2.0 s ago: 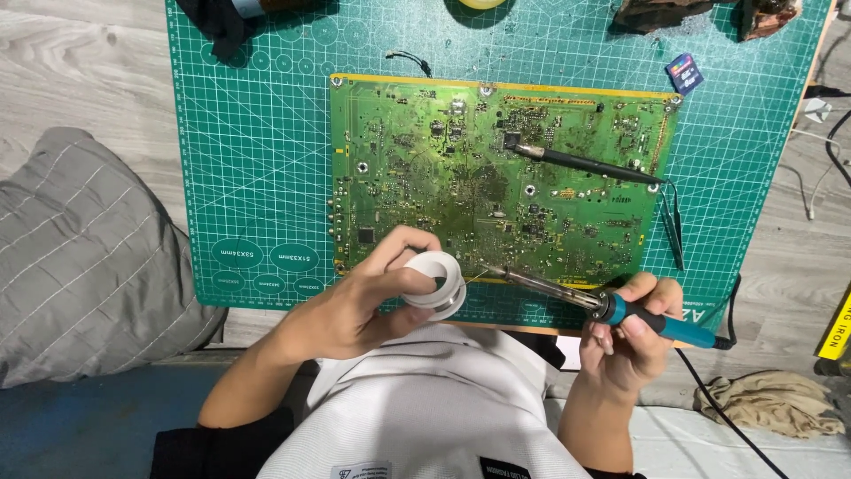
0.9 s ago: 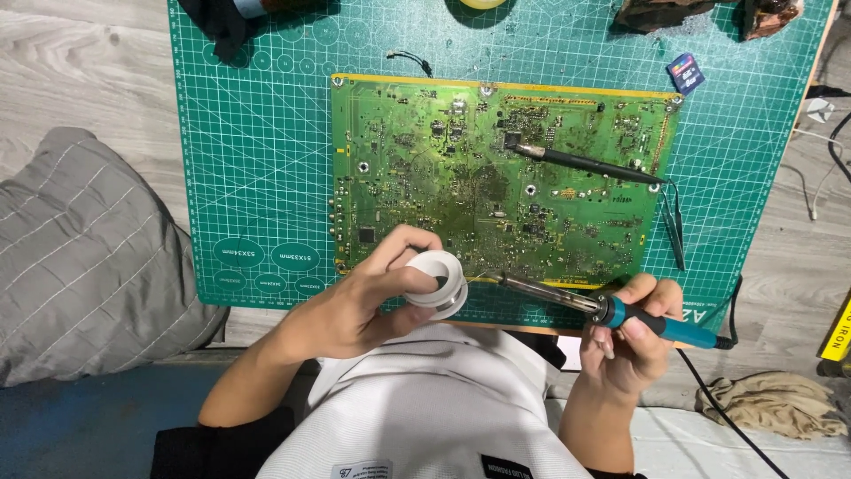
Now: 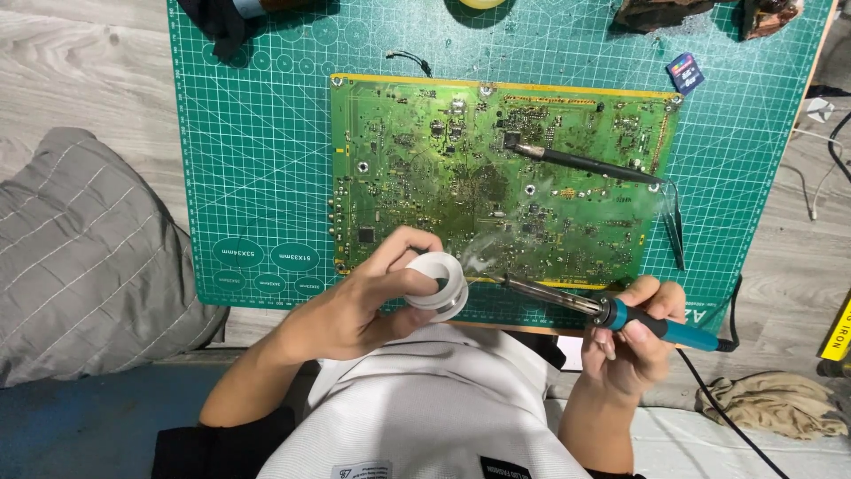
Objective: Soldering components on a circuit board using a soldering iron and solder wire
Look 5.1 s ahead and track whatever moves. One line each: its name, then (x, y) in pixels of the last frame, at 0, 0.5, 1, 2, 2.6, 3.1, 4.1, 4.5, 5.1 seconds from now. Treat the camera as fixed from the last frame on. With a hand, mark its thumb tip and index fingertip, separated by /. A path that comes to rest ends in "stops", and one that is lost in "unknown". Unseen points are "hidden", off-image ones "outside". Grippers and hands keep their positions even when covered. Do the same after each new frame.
white solder wire spool: (436, 285) (437, 285) (438, 283) (438, 283) (382, 232) (288, 117) (292, 129) stops
teal and black soldering iron: (613, 314) (606, 318) (605, 320) (605, 322) (601, 318) (596, 303) stops
left hand: (430, 313)/(435, 307) (433, 313)/(440, 307) (434, 311)/(440, 304) (433, 313)/(439, 303) (385, 271)/(389, 245) (298, 143)/(293, 127) (384, 212)/(382, 204) (380, 221)/(393, 200) (364, 212)/(392, 220)
right hand: (633, 322)/(655, 314) (617, 334)/(658, 328) (615, 338)/(659, 334) (618, 342)/(654, 338) (610, 340)/(647, 341) (606, 315)/(640, 319) stops

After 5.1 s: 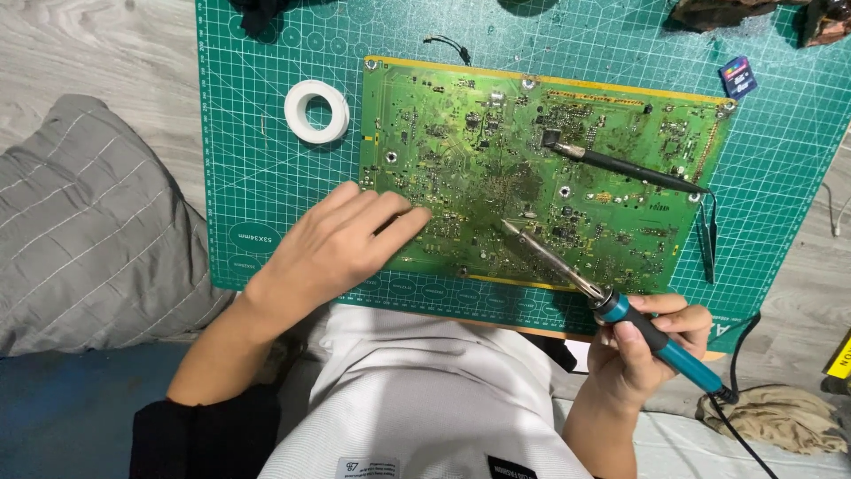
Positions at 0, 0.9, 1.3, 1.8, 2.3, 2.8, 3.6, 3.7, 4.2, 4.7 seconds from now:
teal and black soldering iron: (613, 307) (594, 305) (574, 308) (558, 315) (557, 313) (551, 312) (545, 316) stops
left hand: (388, 204)/(418, 214) (392, 208)/(415, 218) (389, 209)/(414, 221) (397, 212)/(415, 223) (392, 214)/(409, 228) stops
right hand: (626, 323)/(661, 328) (608, 322)/(641, 333) (584, 330)/(615, 335) (572, 337)/(603, 348) (573, 337)/(598, 346) (568, 337)/(594, 348) (552, 341)/(591, 352) stops

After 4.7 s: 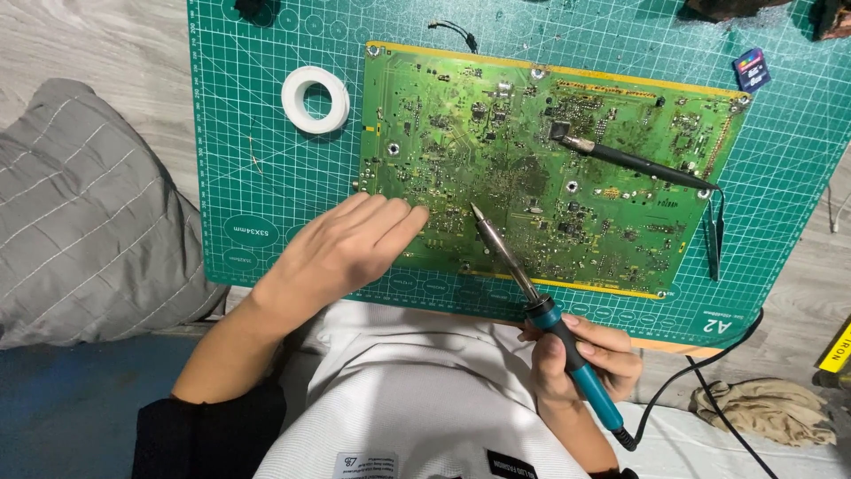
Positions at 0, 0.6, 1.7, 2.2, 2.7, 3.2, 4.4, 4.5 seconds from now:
left hand: (392, 209)/(409, 224) (396, 213)/(413, 220) (399, 207)/(412, 220) (402, 212)/(416, 219) (402, 219)/(420, 222) (405, 222)/(421, 223) (411, 226)/(424, 223) (411, 226)/(424, 222)
right hand: (551, 345)/(590, 352) (541, 337)/(583, 351) (560, 342)/(593, 351) (569, 337)/(594, 345) (565, 338)/(592, 346) (563, 334)/(588, 345) (550, 339)/(587, 351) (550, 344)/(587, 353)

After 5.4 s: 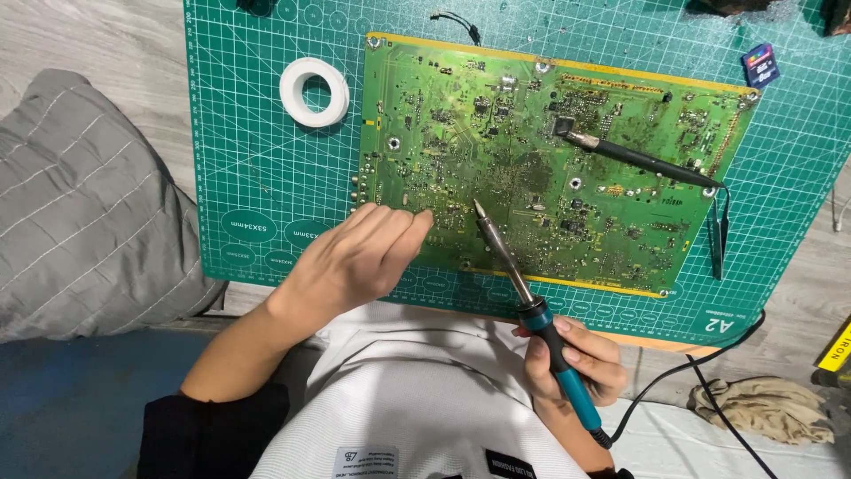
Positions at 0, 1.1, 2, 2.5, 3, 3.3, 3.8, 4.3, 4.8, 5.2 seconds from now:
teal and black soldering iron: (536, 317) (552, 314) (555, 315) (540, 312) stops
left hand: (413, 226)/(426, 221) (408, 219)/(425, 219) (422, 225)/(439, 213) (428, 224)/(439, 220) (440, 231)/(441, 218) stops
right hand: (535, 344)/(573, 355) (555, 341)/(595, 355) (557, 345)/(599, 358) (543, 338)/(582, 353) (540, 343)/(582, 356) (538, 342)/(580, 356) stops

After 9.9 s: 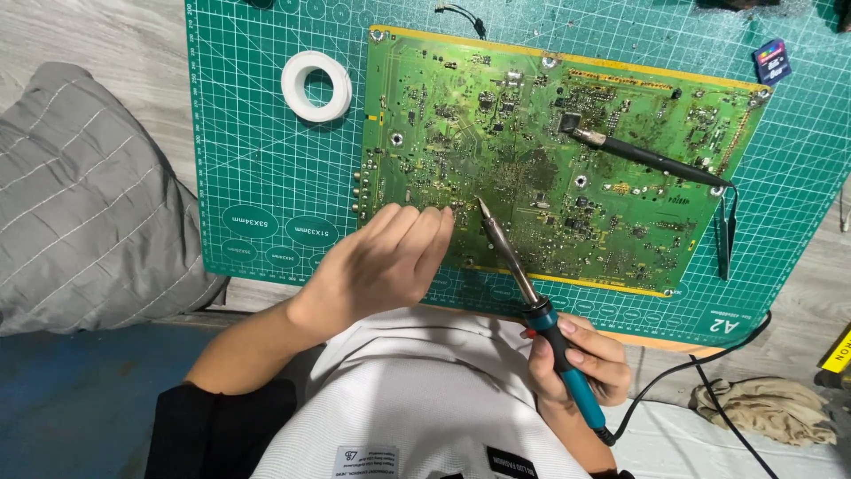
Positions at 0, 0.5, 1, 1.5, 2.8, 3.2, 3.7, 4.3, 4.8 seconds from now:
teal and black soldering iron: (541, 317) (544, 315) (547, 315) (573, 311) (560, 307) (552, 306) (548, 309) stops
right hand: (537, 342)/(580, 360) (541, 338)/(581, 357) (544, 337)/(586, 356) (585, 331)/(609, 345) (565, 332)/(598, 352) (549, 332)/(584, 347) (539, 332)/(568, 356) (540, 331)/(562, 374) (533, 335)/(558, 365)

